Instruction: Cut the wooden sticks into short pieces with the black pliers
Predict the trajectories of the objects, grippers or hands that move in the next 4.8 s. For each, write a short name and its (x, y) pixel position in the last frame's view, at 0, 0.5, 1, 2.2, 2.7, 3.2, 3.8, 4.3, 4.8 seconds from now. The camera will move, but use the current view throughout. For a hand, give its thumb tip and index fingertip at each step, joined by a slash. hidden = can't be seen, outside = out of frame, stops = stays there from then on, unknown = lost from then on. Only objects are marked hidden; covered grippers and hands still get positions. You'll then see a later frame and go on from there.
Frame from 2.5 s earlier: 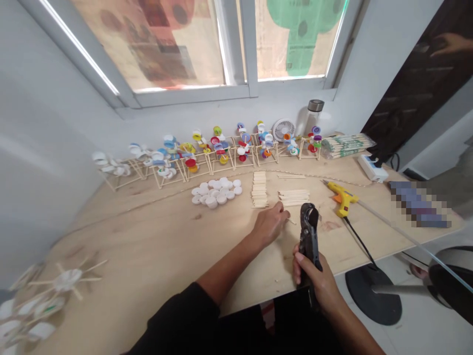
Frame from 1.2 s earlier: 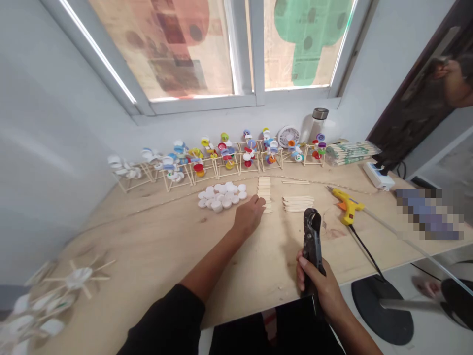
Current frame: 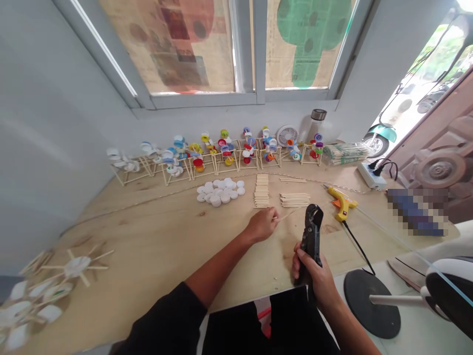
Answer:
black pliers: (311, 242) (304, 232) (303, 235) (291, 239) (292, 240) (297, 242) (284, 251) (276, 255) (274, 252)
thin wooden stick: (285, 216) (285, 242) (284, 247) (271, 254) (271, 254) (264, 249) (254, 228) (266, 232) (267, 231)
short wooden stick: hidden hidden (255, 246) (264, 264) (265, 264) (256, 259) hidden hidden hidden
left hand: (279, 221)/(278, 222) (279, 253)/(274, 257) (263, 249)/(263, 248) (272, 260)/(273, 268) (272, 260)/(274, 269) (264, 257)/(261, 263) (249, 240)/(248, 247) (258, 243)/(255, 253) (256, 242)/(254, 251)
right hand: (299, 250)/(295, 252) (286, 236)/(289, 240) (286, 238)/(290, 243) (273, 247)/(274, 251) (273, 247)/(276, 254) (281, 250)/(280, 245) (276, 274)/(275, 263) (269, 276)/(269, 269) (266, 273)/(266, 270)

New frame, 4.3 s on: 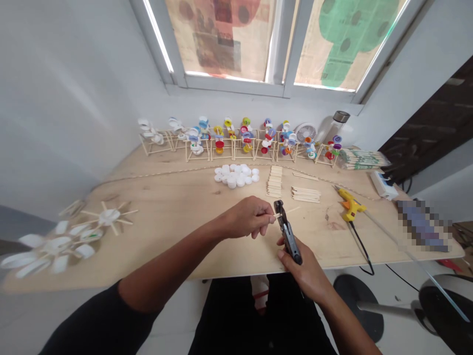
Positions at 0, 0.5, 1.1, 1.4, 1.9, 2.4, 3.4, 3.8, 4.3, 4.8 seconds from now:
black pliers: (287, 236) (285, 233) (283, 226) (281, 224) (280, 218) (284, 218) (283, 234) (287, 236) (284, 240) (282, 236)
thin wooden stick: (285, 212) (285, 211) (281, 206) (279, 205) (279, 198) (277, 200) (283, 212) (290, 214) (294, 218) (290, 215)
left hand: (277, 220)/(272, 229) (274, 219)/(271, 227) (274, 211)/(268, 219) (270, 207)/(266, 215) (269, 203)/(268, 205) (261, 193)/(261, 192) (273, 216)/(272, 211) (279, 221)/(275, 222) (282, 221)/(279, 235) (277, 216)/(275, 228)
right hand: (280, 252)/(279, 248) (277, 249)/(276, 248) (275, 240)/(277, 246) (274, 236)/(276, 242) (273, 229)/(277, 237) (276, 231)/(277, 236) (274, 253)/(276, 254) (279, 253)/(279, 252) (280, 255)/(280, 251) (278, 250)/(280, 252)

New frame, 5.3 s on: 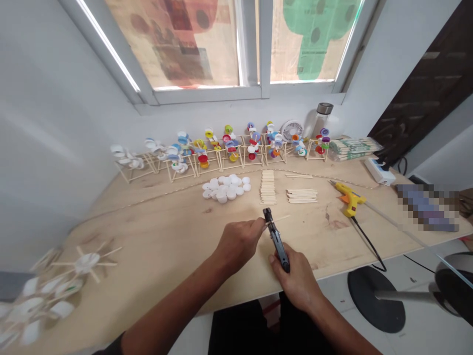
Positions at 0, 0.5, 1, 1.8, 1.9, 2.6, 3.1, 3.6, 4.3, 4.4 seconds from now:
black pliers: (277, 242) (273, 239) (277, 250) (273, 244) (274, 245) (275, 244) (276, 246) (277, 242) (303, 240) (303, 241)
thin wooden stick: (276, 220) (271, 218) (274, 230) (271, 222) (272, 223) (273, 222) (271, 225) (275, 207) (280, 205) (280, 208)
left hand: (265, 229)/(261, 233) (261, 228)/(259, 227) (264, 237)/(265, 245) (260, 232)/(259, 236) (260, 232)/(260, 237) (263, 230)/(260, 234) (266, 230)/(264, 245) (254, 229)/(256, 237) (276, 209)/(275, 208) (274, 212)/(272, 211)
right hand: (273, 258)/(275, 263) (271, 257)/(272, 261) (275, 269)/(276, 268) (271, 261)/(274, 265) (271, 264)/(274, 265) (272, 260)/(276, 265) (274, 265)/(276, 267) (273, 260)/(276, 265) (291, 251)/(290, 253) (291, 251)/(290, 254)

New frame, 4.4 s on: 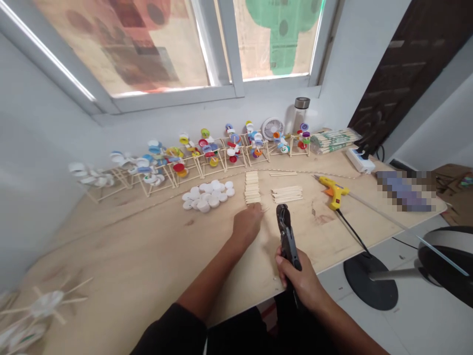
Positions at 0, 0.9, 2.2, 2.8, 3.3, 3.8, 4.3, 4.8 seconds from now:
black pliers: (288, 243) (289, 243) (306, 246) (300, 233) (292, 235) (293, 237) (296, 238) (301, 236)
thin wooden stick: (264, 211) (253, 208) hidden hidden hidden hidden hidden hidden
short wooden stick: hidden hidden (267, 219) (253, 254) (262, 267) (268, 265) stops
thin wooden stick: hidden hidden (280, 216) (279, 249) (273, 253) (275, 253) stops
left hand: (260, 214)/(259, 214) (251, 211)/(251, 208) (275, 222)/(274, 225) (264, 253)/(267, 245) (270, 257)/(274, 268) (276, 258)/(278, 269) (278, 261)/(278, 276) (279, 259)/(282, 273)
right hand: (276, 256)/(277, 258) (276, 255)/(277, 259) (292, 250)/(287, 247) (281, 241)/(283, 242) (274, 247)/(275, 248) (275, 247)/(277, 250) (276, 252)/(278, 243) (279, 251)/(282, 242)

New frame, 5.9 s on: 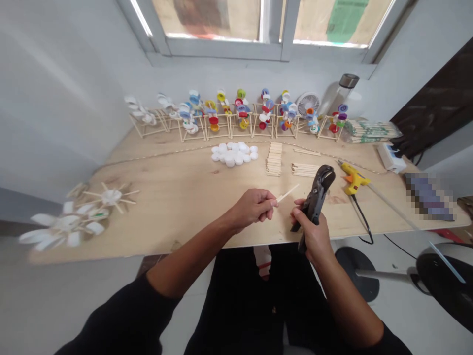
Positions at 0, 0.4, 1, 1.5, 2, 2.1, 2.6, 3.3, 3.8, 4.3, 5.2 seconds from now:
black pliers: (314, 205) (295, 209) (283, 208) (281, 210) (282, 209) (281, 209) (281, 208) (276, 203) stops
short wooden stick: (276, 202) hidden hidden hidden hidden hidden hidden hidden hidden (246, 178) hidden
thin wooden stick: (285, 195) (277, 179) (285, 187) (285, 189) (284, 188) (283, 188) (280, 188) (275, 182) (276, 178) (272, 182) (278, 183)
left hand: (279, 204)/(276, 210) (265, 189)/(264, 197) (266, 192)/(265, 200) (266, 194)/(261, 205) (267, 193)/(267, 201) (266, 194)/(266, 202) (264, 192)/(261, 200) (262, 186)/(259, 194) (263, 180)/(262, 187) (253, 177)/(254, 181) (266, 190)/(268, 190)
right hand: (295, 209)/(296, 203) (281, 224)/(280, 215) (275, 224)/(274, 214) (275, 224)/(277, 217) (272, 224)/(272, 220) (272, 224)/(272, 220) (271, 223)/(270, 220) (268, 216)/(270, 221) (268, 211)/(269, 216) (269, 213)/(269, 218) (270, 217)/(269, 218)

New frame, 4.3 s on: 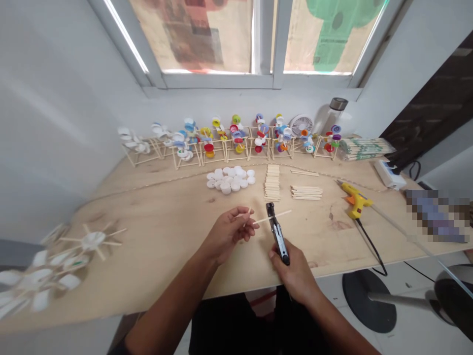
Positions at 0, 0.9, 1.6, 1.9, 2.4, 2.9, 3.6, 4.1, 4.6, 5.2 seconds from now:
black pliers: (278, 236) (281, 239) (275, 237) (274, 234) (276, 244) (278, 250) (281, 259) (280, 264) (278, 264) (278, 260)
thin wooden stick: (273, 216) (280, 216) (275, 216) (275, 215) (276, 223) (278, 226) (278, 234) (277, 237) stops
left hand: (252, 213)/(254, 216) (267, 226)/(269, 225) (263, 225)/(264, 227) (264, 221)/(265, 223) (261, 234)/(265, 230) (262, 233)/(266, 232) (262, 247)/(269, 242) (260, 250)/(267, 247) (263, 251)/(261, 257) (265, 247)/(259, 252)
right hand: (272, 252)/(273, 257) (274, 259)/(273, 258) (272, 253)/(272, 256) (271, 251)/(270, 251) (271, 266)/(271, 260) (269, 275)/(269, 271) (273, 289)/(270, 277) (272, 295)/(269, 283) (277, 290)/(275, 278) (278, 279)/(277, 264)

